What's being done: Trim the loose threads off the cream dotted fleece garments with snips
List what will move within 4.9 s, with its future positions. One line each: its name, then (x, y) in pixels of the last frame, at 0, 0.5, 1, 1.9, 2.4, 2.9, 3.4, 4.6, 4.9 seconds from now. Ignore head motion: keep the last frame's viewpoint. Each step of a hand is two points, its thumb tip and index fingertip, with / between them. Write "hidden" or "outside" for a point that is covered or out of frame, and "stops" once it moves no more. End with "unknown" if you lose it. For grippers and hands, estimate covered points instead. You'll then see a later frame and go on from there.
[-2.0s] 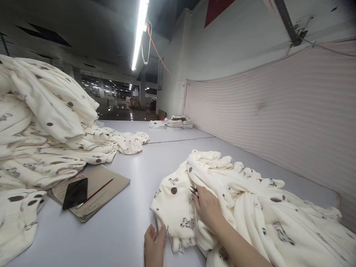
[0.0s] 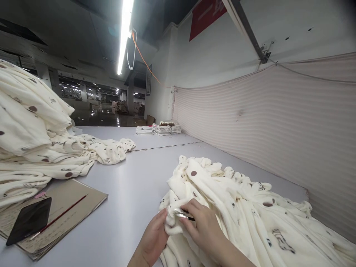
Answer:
thread snips: (185, 215) (189, 210) (204, 201) (225, 189) (204, 212) (204, 210) (204, 210) (268, 177) (285, 169)
bunch of cream dotted fleece garments: (214, 204) (212, 204) (211, 206) (225, 211) (225, 201) (225, 201) (226, 201) (228, 202) (225, 203)
left hand: (169, 207)/(177, 202) (179, 210)/(185, 200) unknown
right hand: (185, 216)/(182, 213) (186, 215)/(184, 204) (185, 198)/(183, 205) (229, 191)/(221, 186) (198, 214)/(196, 212) (201, 211)/(198, 211) (198, 215)/(195, 206) unknown

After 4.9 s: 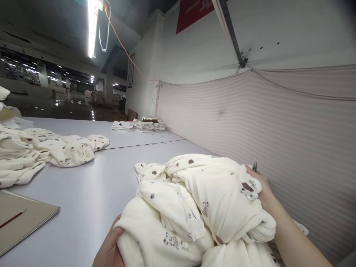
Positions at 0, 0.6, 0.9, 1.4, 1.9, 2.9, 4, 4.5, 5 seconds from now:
thread snips: (255, 168) (219, 150) (218, 155) (216, 167) (211, 177) (193, 211) (183, 212) (181, 213) (190, 204)
bunch of cream dotted fleece garments: (200, 208) (202, 205) (204, 204) (194, 213) (198, 215) (208, 198) (208, 208) (207, 217) (209, 210)
left hand: (126, 218)/(128, 207) (175, 196)/(174, 190) (188, 198)/(188, 190) (122, 233)/(123, 218) (110, 221)/(107, 212) (172, 191)/(172, 187) (161, 212)/(170, 204) (166, 212)/(174, 205) (171, 214)/(178, 205)
right hand: (242, 164)/(243, 168) (219, 155)/(218, 150) (179, 168)/(179, 166) (211, 164)/(210, 164) unknown

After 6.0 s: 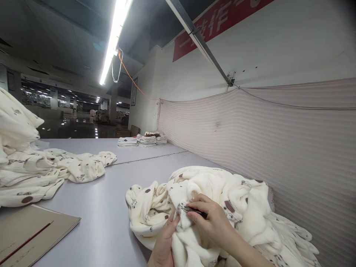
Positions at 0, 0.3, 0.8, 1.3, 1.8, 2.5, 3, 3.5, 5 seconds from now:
thread snips: (195, 211) (195, 201) (198, 226) (202, 221) (195, 236) (198, 211) (150, 240) outside outside
bunch of cream dotted fleece garments: (209, 202) (208, 204) (208, 204) (208, 205) (209, 206) (207, 205) (196, 192) (187, 182) (187, 182)
red pencil: (24, 244) (24, 244) (24, 244) (24, 244) (24, 244) (24, 244) (24, 244) (24, 244) (58, 230)
left hand: (180, 214)/(182, 200) (180, 213)/(182, 201) (176, 209)/(175, 194) (177, 215)/(182, 210) (175, 214)/(184, 211) (149, 199)/(151, 202) outside outside outside
right hand: (189, 212)/(184, 208) (193, 203)/(191, 205) (191, 229)/(195, 228) (195, 225)/(201, 233) (192, 234)/(188, 232) (203, 218)/(194, 203) unknown

